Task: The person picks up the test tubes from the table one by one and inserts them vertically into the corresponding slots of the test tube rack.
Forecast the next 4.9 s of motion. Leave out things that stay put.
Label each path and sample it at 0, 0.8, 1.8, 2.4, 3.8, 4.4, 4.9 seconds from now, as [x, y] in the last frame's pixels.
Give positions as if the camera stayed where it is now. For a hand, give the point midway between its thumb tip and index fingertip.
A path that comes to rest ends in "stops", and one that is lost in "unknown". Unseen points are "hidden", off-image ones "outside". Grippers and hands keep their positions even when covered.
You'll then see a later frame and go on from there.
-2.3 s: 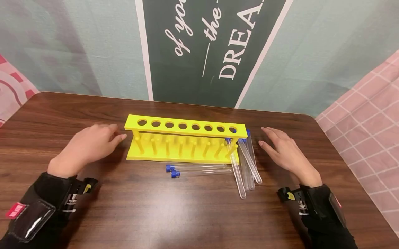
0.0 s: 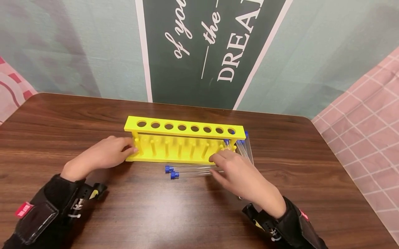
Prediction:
clear test tube with blue cap: [201, 174] [201, 174] [185, 176] [185, 176] [185, 184] [185, 174] [199, 167]
right hand: [215, 169] [210, 176] [195, 178] [195, 178] [190, 185] [192, 176] [195, 166]

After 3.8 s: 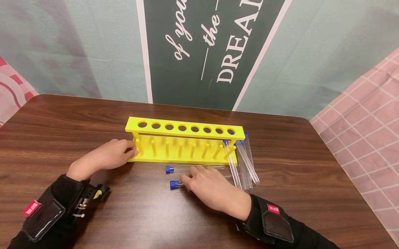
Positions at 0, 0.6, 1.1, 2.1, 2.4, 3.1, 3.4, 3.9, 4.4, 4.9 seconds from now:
clear test tube with blue cap: [186, 183] [186, 173] [199, 167] [184, 148] [181, 145] [174, 134] [172, 132] [165, 127] [152, 118] [141, 104]
right hand: [190, 184] [193, 176] [196, 165] [185, 144] [182, 139] [175, 128] [173, 124] [165, 118] [151, 110] [141, 96]

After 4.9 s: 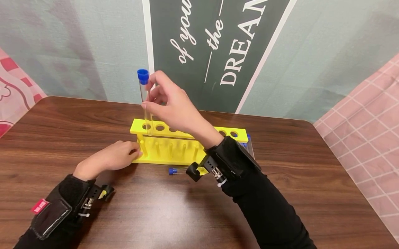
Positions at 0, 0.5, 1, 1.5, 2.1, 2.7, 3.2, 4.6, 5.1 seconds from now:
clear test tube with blue cap: [147, 104] [144, 98] [142, 104] [147, 118] [148, 126] stops
right hand: [147, 97] [143, 89] [141, 94] [147, 108] [149, 115] [156, 118] [171, 132] [189, 171] [191, 172]

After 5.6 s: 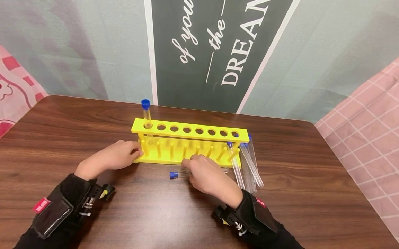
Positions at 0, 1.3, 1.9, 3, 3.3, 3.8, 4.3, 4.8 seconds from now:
clear test tube with blue cap: [190, 174] [190, 176] [190, 173] [191, 168] [187, 162] [184, 154] [181, 150] [179, 137]
right hand: [192, 173] [191, 176] [193, 174] [187, 162] [184, 156] [182, 148] [180, 143] [178, 131]

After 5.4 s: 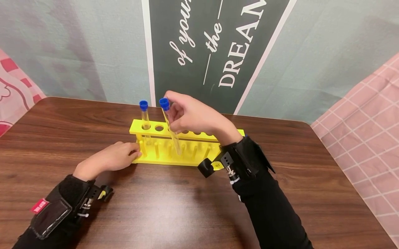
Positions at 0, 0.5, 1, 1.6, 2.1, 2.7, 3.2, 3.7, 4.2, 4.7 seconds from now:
clear test tube with blue cap: [172, 128] [170, 120] [164, 111] [160, 101] [161, 108] [160, 125] [161, 128] stops
right hand: [173, 121] [172, 111] [165, 101] [159, 91] [161, 97] [161, 113] [163, 117] [163, 119] [166, 122] [172, 128]

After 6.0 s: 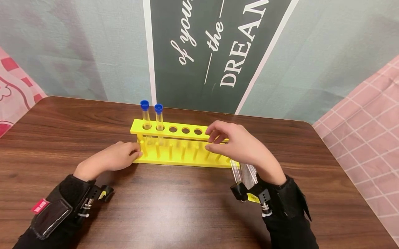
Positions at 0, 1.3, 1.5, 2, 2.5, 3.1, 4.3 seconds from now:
right hand: [211, 143] [249, 149] [248, 151] [243, 156] [239, 158] stops

